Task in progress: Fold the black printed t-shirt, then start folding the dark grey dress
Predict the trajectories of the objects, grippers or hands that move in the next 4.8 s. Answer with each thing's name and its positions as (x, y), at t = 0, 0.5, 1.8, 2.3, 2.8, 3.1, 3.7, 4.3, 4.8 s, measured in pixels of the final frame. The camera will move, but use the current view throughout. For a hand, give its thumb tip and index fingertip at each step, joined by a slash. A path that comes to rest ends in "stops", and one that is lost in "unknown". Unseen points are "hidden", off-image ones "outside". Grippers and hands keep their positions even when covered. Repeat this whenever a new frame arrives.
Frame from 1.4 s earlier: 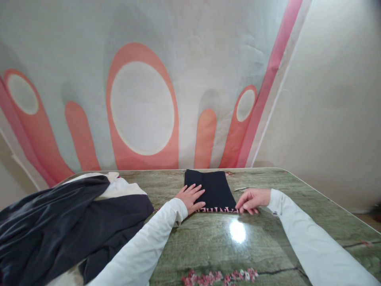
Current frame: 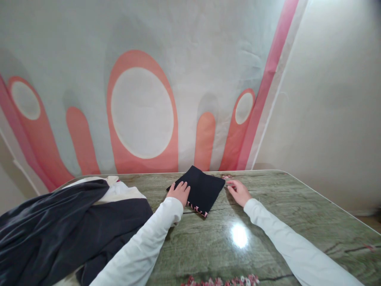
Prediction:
black Pink Panther t-shirt: (199, 189) (196, 188) (205, 196) (203, 195) (206, 192) stops
left hand: (186, 195)/(193, 188) (211, 214)/(209, 197) (188, 198)/(186, 186) (231, 239)/(220, 206) (185, 201)/(189, 193) (174, 190)/(179, 179) (206, 220)/(204, 215) (203, 219)/(205, 219) (204, 220)/(200, 217)
right hand: (228, 187)/(227, 184) (219, 182)/(221, 181) (224, 193)/(230, 196) (226, 184)/(223, 183) (232, 207)/(230, 211) (216, 222)/(206, 217) (224, 188)/(221, 185) stops

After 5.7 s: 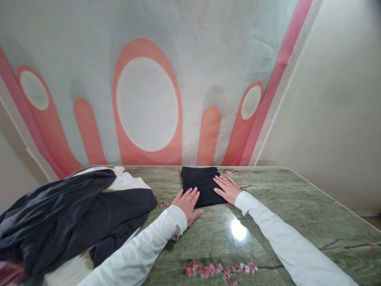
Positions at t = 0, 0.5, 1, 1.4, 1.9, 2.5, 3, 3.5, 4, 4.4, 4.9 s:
black Pink Panther t-shirt: (202, 184) (201, 184) (202, 184) (200, 188) (199, 187) (202, 192) (198, 191) (197, 184) (208, 182) (210, 206) (211, 207)
left hand: (203, 211)/(200, 194) (201, 200)/(201, 190) (197, 191)/(199, 182) (193, 184)/(189, 175) (187, 182)/(184, 176) (184, 182)/(184, 177) (167, 190)/(177, 182) (173, 188)/(180, 183) (178, 168)/(177, 167) (180, 169)/(181, 175) (185, 184)/(185, 181)
right hand: (216, 190)/(214, 179) (207, 202)/(204, 186) (203, 206)/(199, 189) (212, 191)/(210, 180) (209, 193)/(206, 187) (193, 235)/(186, 206) (201, 218)/(190, 212) (210, 185)/(207, 181) (228, 170)/(221, 164) (223, 182)/(220, 178) (224, 182)/(225, 178)

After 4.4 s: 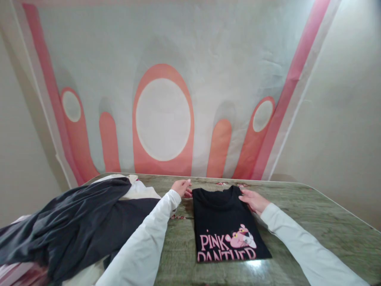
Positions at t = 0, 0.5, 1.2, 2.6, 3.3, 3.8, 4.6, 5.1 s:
black Pink Panther t-shirt: (223, 221) (223, 222) (229, 220) (218, 208) (217, 209) (217, 207) (214, 205) (214, 203)
left hand: (192, 180)/(193, 186) (196, 195)/(197, 192) (223, 212)/(223, 203) (201, 216)/(204, 205) (194, 209)/(194, 203) (212, 235)/(215, 217) (226, 255)/(226, 236) unknown
right hand: (237, 196)/(233, 191) (237, 196)/(238, 191) (238, 195)/(238, 188) (230, 210)/(226, 196) (241, 198)/(239, 194) (240, 203)/(237, 196) (215, 234)/(212, 210) (232, 212)/(221, 204)

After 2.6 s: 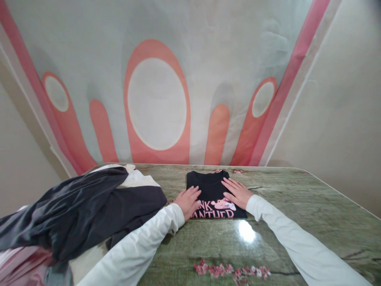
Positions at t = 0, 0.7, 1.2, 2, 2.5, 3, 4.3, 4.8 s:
black Pink Panther t-shirt: (213, 193) (212, 194) (212, 193) (208, 190) (209, 189) (259, 181) (306, 194) (306, 194)
left hand: (197, 201)/(200, 191) (191, 195)/(191, 189) (207, 217)/(210, 201) (219, 234)/(220, 218) unknown
right hand: (226, 194)/(222, 182) (237, 183)/(235, 180) (236, 188)/(232, 182) (211, 216)/(208, 195) (227, 196)/(217, 190) (283, 190)/(270, 181) (258, 198)/(248, 190) (218, 212)/(214, 200)

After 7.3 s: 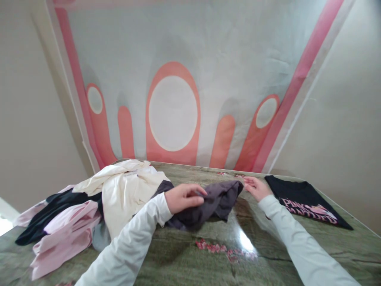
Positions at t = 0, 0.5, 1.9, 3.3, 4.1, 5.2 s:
dark grey dress: (205, 204) (196, 231) (208, 202) (210, 207) (233, 232) (229, 197)
left hand: (200, 200)/(202, 196) (206, 220)/(202, 210) (183, 171)/(178, 171) (166, 201)/(162, 190) (224, 222)/(215, 217) (175, 132)/(172, 130)
right hand: (245, 185)/(243, 180) (236, 193)/(239, 188) (249, 186)/(248, 186) (280, 175)/(275, 169) (286, 180)/(282, 173) (290, 142)/(286, 136)

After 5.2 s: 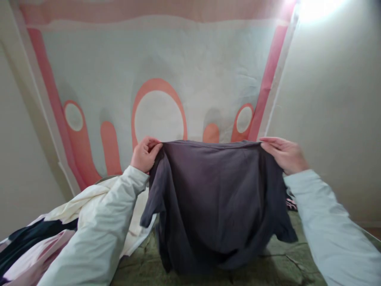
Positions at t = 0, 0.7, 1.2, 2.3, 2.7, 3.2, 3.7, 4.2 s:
dark grey dress: (217, 203) (207, 209) (204, 197) (211, 210) (206, 236) (210, 234) stops
left hand: (161, 146)/(159, 143) (191, 275)/(194, 244) (184, 194)/(184, 196) (180, 210)/(181, 211) (190, 214)/(192, 211) (191, 213)/(189, 194) (183, 225)/(186, 203) (150, 266)/(161, 260)
right hand: (263, 145)/(260, 141) (235, 258)/(222, 249) (233, 196)/(229, 193) (277, 202)/(269, 199) (238, 212)/(233, 204) (232, 205)/(230, 195) (248, 220)/(237, 212) (258, 228)/(264, 236)

